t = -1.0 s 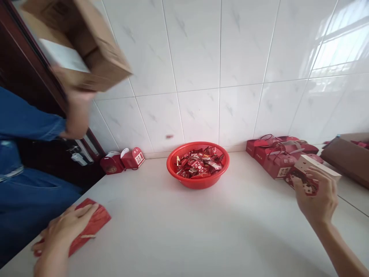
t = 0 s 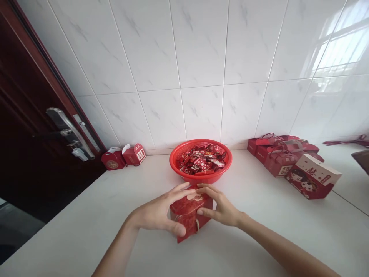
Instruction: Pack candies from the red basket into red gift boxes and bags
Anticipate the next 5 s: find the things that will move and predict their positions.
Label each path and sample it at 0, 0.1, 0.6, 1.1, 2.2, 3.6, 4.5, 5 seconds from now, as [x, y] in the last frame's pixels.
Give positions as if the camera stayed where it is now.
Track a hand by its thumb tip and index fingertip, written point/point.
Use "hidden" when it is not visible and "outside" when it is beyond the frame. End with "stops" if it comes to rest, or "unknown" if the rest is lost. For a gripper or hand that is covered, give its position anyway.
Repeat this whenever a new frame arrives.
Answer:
red gift box with rope handle: [191, 213] [194, 213] [199, 204] [202, 205] [197, 211] stops
handful of wrapped candies: hidden hidden hidden hidden [201, 153] [214, 148] [204, 154] [209, 150]
left hand: [187, 230]/[194, 190] [186, 231]/[196, 190] [196, 183]/[196, 189] [187, 190]/[195, 191] [202, 164]/[200, 162] [197, 164]/[197, 164] [200, 158]/[201, 154] [186, 170]/[193, 164]
right hand: [198, 212]/[195, 193] [202, 202]/[198, 191] [205, 189]/[205, 184] [216, 191]/[210, 193] [203, 155]/[203, 155] [213, 142]/[214, 147] [199, 156]/[200, 153] [203, 151]/[207, 152]

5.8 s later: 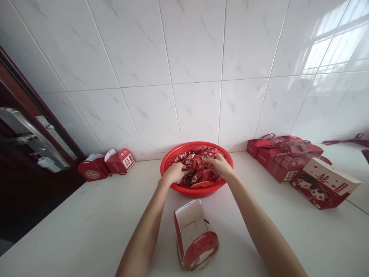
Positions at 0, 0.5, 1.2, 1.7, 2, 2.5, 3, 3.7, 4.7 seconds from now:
left hand: [187, 173]/[187, 177] [189, 172]/[190, 173] [178, 161]/[184, 166] [176, 164]/[184, 162] [177, 172]/[182, 173] [180, 173]/[186, 172] [188, 175]/[189, 172] [188, 170]/[191, 166] [190, 167]/[196, 163]

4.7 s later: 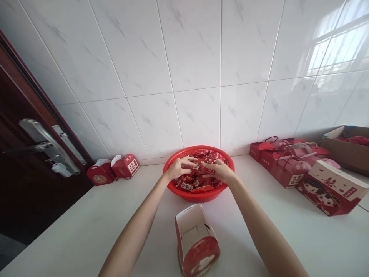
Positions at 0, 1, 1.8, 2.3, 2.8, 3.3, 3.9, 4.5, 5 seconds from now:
red gift box with rope handle: [197, 240] [197, 240] [198, 239] [198, 230] [197, 227] [199, 230] [199, 233] [199, 231] [202, 232]
handful of wrapped candies: [207, 163] [207, 161] [214, 180] [203, 185] [203, 184] [198, 182] [188, 207] hidden hidden
left hand: [192, 171]/[197, 168] [189, 172]/[189, 159] [188, 217]/[193, 218] [188, 202]/[194, 207] [186, 204]/[196, 202] [189, 205]/[198, 204] [192, 207]/[195, 206] [195, 202]/[201, 204] [201, 208]/[204, 201]
right hand: [201, 163]/[201, 163] [202, 159]/[203, 160] [205, 185]/[202, 181] [196, 192]/[190, 187] [195, 195]/[189, 191] [190, 188]/[194, 184] [187, 211]/[188, 214] [207, 214]/[195, 209] unknown

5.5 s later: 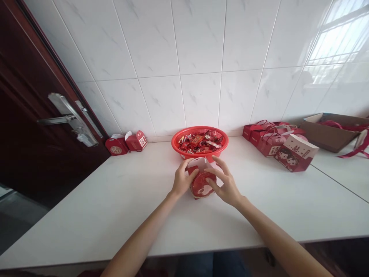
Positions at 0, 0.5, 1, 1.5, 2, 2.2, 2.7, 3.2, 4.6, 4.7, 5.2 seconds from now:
red gift box with rope handle: [201, 179] [200, 180] [200, 181] [199, 183] [198, 183] [198, 183] [199, 184] [199, 184] [194, 179] stops
left hand: [199, 167]/[195, 158] [197, 168]/[192, 159] [196, 169]/[194, 157] [202, 171]/[201, 170] [202, 170]/[199, 167] [200, 170]/[197, 162] [202, 175]/[201, 166] [197, 171]/[198, 161] [191, 169]/[193, 167] stops
right hand: [209, 178]/[203, 172] [208, 182]/[201, 174] [208, 183]/[202, 175] [208, 182]/[202, 176] [209, 182]/[201, 175] [209, 183]/[201, 177] [210, 184]/[204, 178] [207, 187]/[202, 178] [211, 190]/[207, 184] [210, 193]/[206, 189] [205, 193]/[203, 197]

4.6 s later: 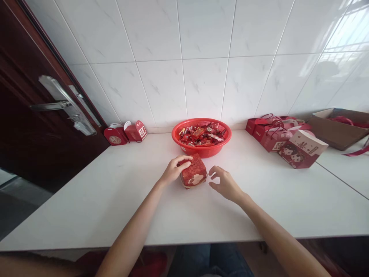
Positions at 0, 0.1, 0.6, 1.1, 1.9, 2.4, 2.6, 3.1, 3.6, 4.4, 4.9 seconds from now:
red gift box with rope handle: [194, 172] [193, 172] [191, 172] [192, 173] [193, 171] [197, 172] [201, 172] [247, 167] [304, 169] [282, 153] [280, 154]
left hand: [191, 162]/[193, 160] [191, 163]/[193, 161] [191, 163]/[192, 161] [192, 164]/[193, 161] [192, 165]/[192, 160] [192, 164]/[195, 160] [180, 154]/[189, 150] [197, 165]/[198, 164] [205, 173]/[204, 172] stops
right hand: [211, 183]/[207, 177] [210, 186]/[206, 182] [205, 186]/[203, 190] [196, 163]/[197, 161] [188, 148]/[189, 142] [187, 153]/[184, 150] [193, 147]/[193, 144] [257, 145]/[256, 140] [313, 142]/[311, 139] [299, 127]/[292, 128] [287, 131]/[279, 131]

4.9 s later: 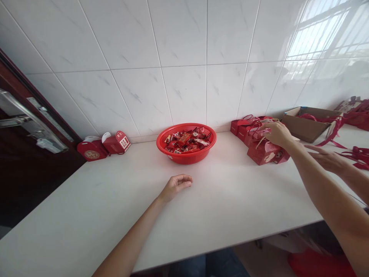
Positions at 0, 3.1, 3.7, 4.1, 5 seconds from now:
small red gift bag with round emblem: [92, 149] hidden [130, 153] [160, 179] [178, 185]

